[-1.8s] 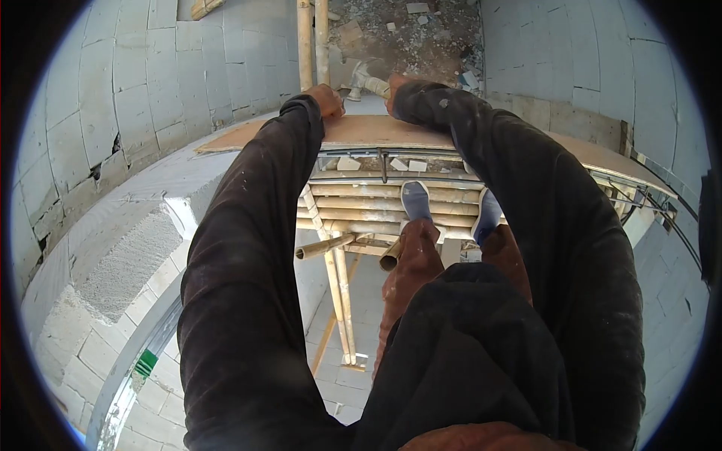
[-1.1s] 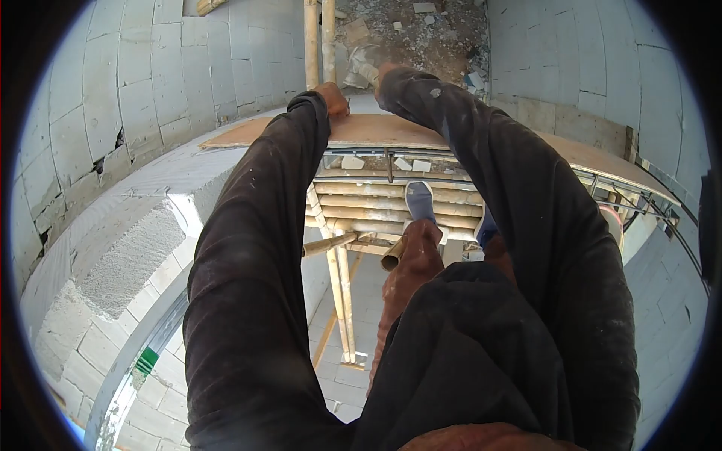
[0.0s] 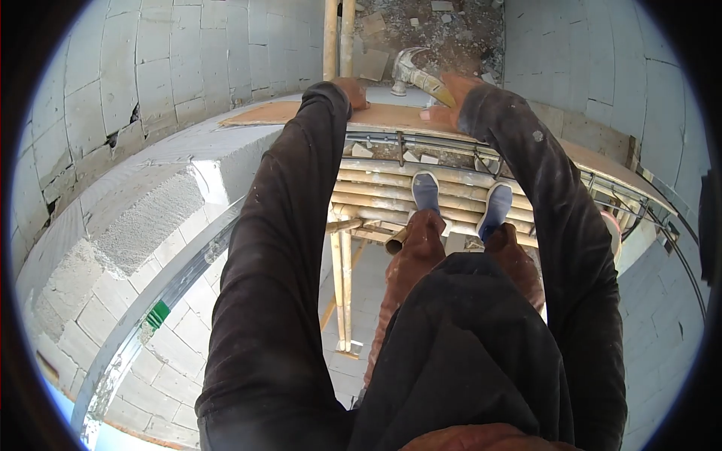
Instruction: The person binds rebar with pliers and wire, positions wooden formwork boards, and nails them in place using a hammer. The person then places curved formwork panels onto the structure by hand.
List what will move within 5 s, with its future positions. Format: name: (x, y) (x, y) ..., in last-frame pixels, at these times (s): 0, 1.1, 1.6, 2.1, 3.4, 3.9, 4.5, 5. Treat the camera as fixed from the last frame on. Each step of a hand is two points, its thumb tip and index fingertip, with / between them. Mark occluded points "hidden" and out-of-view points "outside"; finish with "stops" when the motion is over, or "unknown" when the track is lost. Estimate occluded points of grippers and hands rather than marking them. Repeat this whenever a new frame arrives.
claw hammer with wooden handle: (424, 81) (428, 77) (414, 83) (411, 86) (383, 45) (383, 47) (378, 39) (366, 84)
left hand: (370, 105)/(363, 99) (374, 140)/(340, 130) (370, 136)/(335, 129) (327, 134)/(345, 109) (333, 123)/(351, 112) (333, 122)/(352, 112) (333, 124)/(353, 112) (341, 125)/(354, 112)
right hand: (425, 117)/(449, 85) (438, 96)/(439, 76) (431, 102)/(426, 98) (427, 106)/(428, 99) (383, 64)/(391, 62) (375, 82)/(386, 75) (386, 84)/(389, 73) (375, 77)/(384, 74)

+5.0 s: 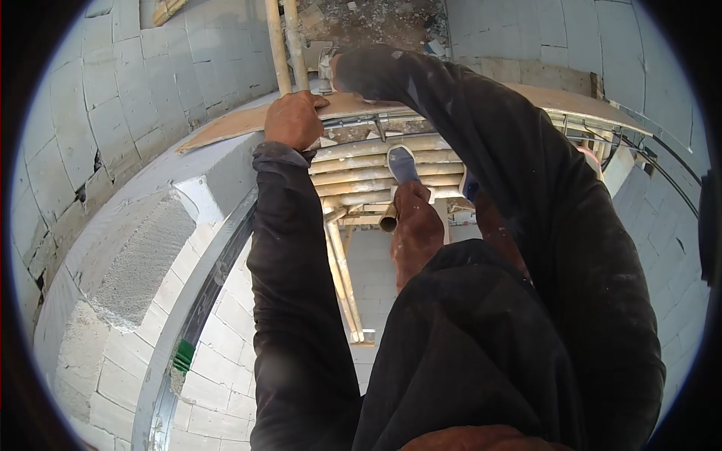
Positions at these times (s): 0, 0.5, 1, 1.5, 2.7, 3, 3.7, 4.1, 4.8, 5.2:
claw hammer with wooden handle: (328, 70) (319, 49) (350, 33) (523, 155) (524, 211) (540, 203) (517, 201) (503, 182) (524, 189) (528, 187)
small metal nail: hidden hidden hidden hidden hidden hidden hidden hidden (571, 177) (557, 187)
left hand: (314, 114)/(323, 98) (312, 110)/(326, 96) (311, 116)/(328, 99) (370, 127)/(387, 90) (539, 209)/(530, 206) (553, 195)/(542, 187) (522, 219)/(521, 214) (509, 203)/(507, 195) (534, 205)/(532, 206) (549, 193)/(549, 188)
right hand: (335, 60)/(344, 56) (335, 70)/(337, 60) (377, 80)/(377, 40) (527, 204)/(546, 158) (536, 257)/(540, 243) (544, 235)/(546, 226) (574, 181)/(574, 177) (569, 166)/(569, 162) (572, 175)/(571, 175) (562, 238)/(560, 235)

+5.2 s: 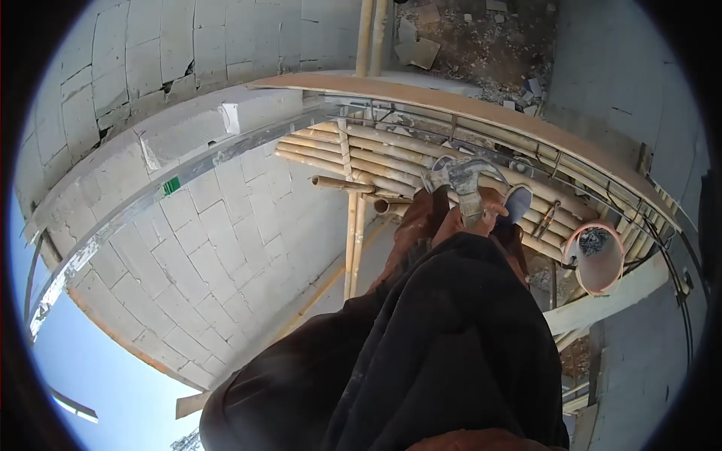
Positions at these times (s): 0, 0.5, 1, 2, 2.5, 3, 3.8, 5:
claw hammer with wooden handle: (469, 197) (407, 108) (368, 73) (332, 41) hidden hidden (314, 56) (320, 44)
small metal nail: (541, 235) (387, 196) hidden hidden hidden hidden hidden hidden
left hand: (491, 213)/(498, 211) (379, 194)/(400, 188) (305, 52)/(301, 51) (304, 72)/(307, 71) unknown
right hand: (484, 264)/(482, 259) (396, 189)/(393, 183) (389, 117)/(400, 86) (345, 76)/(348, 51) unknown

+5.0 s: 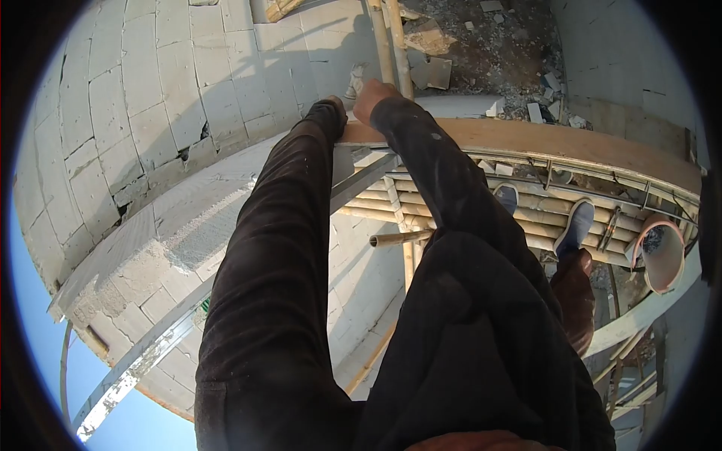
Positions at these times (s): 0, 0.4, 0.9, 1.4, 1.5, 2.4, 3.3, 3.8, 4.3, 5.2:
claw hammer with wooden handle: (358, 83) (367, 75) (342, 94) (340, 71) (347, 62) (344, 105) (345, 84) (476, 83) (542, 202) (564, 279)
left hand: (339, 124)/(338, 119) (324, 131)/(318, 121) (318, 126)/(314, 116) (321, 122)/(318, 115) (319, 124)/(318, 111) (321, 125)/(318, 113) (321, 123)/(319, 110) (331, 121)/(327, 115) unknown
right hand: (362, 101)/(367, 97) (375, 98)/(379, 93) (351, 104)/(359, 105) (349, 83)/(357, 77) (350, 89)/(358, 79) (357, 105)/(360, 97) (351, 97)/(357, 93) (495, 143)/(488, 77) unknown

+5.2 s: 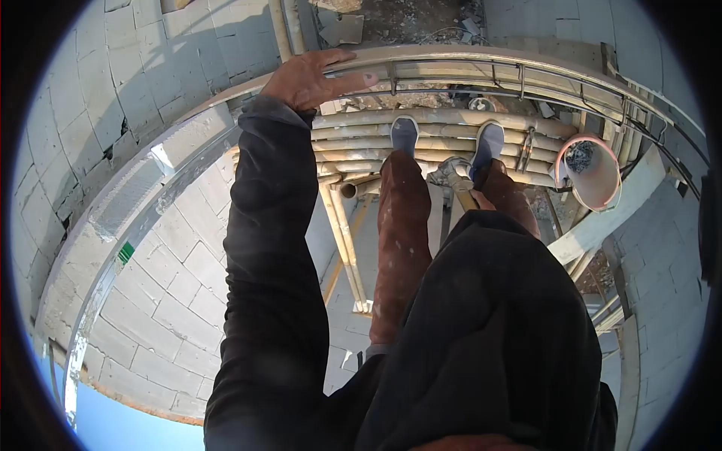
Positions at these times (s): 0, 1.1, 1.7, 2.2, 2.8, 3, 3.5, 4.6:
claw hammer with wooden handle: (463, 192) (479, 194) (484, 184) (483, 181) (492, 174) (546, 173) (648, 159) (623, 156)
left hand: (367, 84)/(348, 54) (526, 15)/(492, 26) (617, 78)/(591, 69) (640, 115)/(628, 93) (619, 109)/(620, 91) (620, 108)/(618, 91) (606, 82)/(603, 76) (601, 83)/(604, 77)
right hand: (459, 215)/(467, 184) (479, 223)/(484, 193) (478, 214)/(486, 187) (477, 211)/(486, 185) (486, 203)/(497, 182) (526, 203)/(547, 188) (633, 205)/(663, 194) (595, 199)/(624, 187)

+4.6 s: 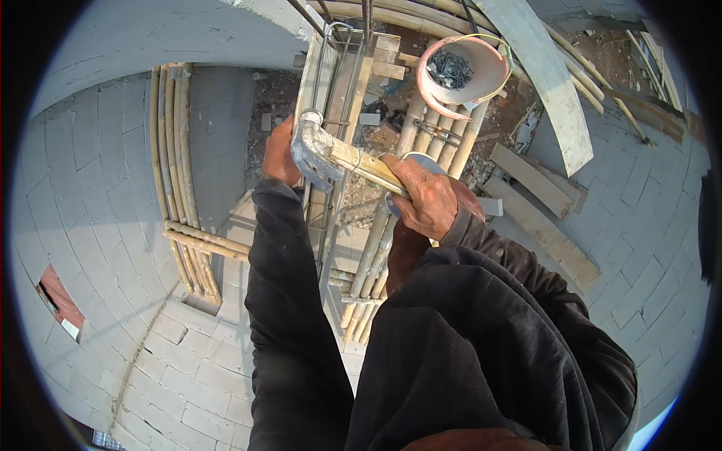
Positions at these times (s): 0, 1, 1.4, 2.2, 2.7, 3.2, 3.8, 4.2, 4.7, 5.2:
claw hammer with wooden handle: (352, 159) (361, 180) (268, 83) (288, 78) (216, 46) (413, 97) (448, 137) (459, 151) (472, 157) (468, 151)
left hand: (308, 132)/(307, 114) (314, 131)/(297, 113) (310, 130)/(298, 110) (310, 132)/(291, 113) (311, 131)/(291, 112) (311, 128)/(296, 110) (312, 129)/(295, 112) (323, 132)/(304, 117) (312, 129)/(296, 115) (316, 129)/(295, 118)
right hand: (403, 196)/(388, 156) (442, 149)/(442, 129) (309, 97)/(285, 65) (299, 71)/(294, 58) (238, 48)/(214, 41) (398, 113)/(405, 79) (447, 123)/(448, 118) (443, 140)/(442, 132) (465, 157)/(469, 142) (529, 98)/(541, 87)

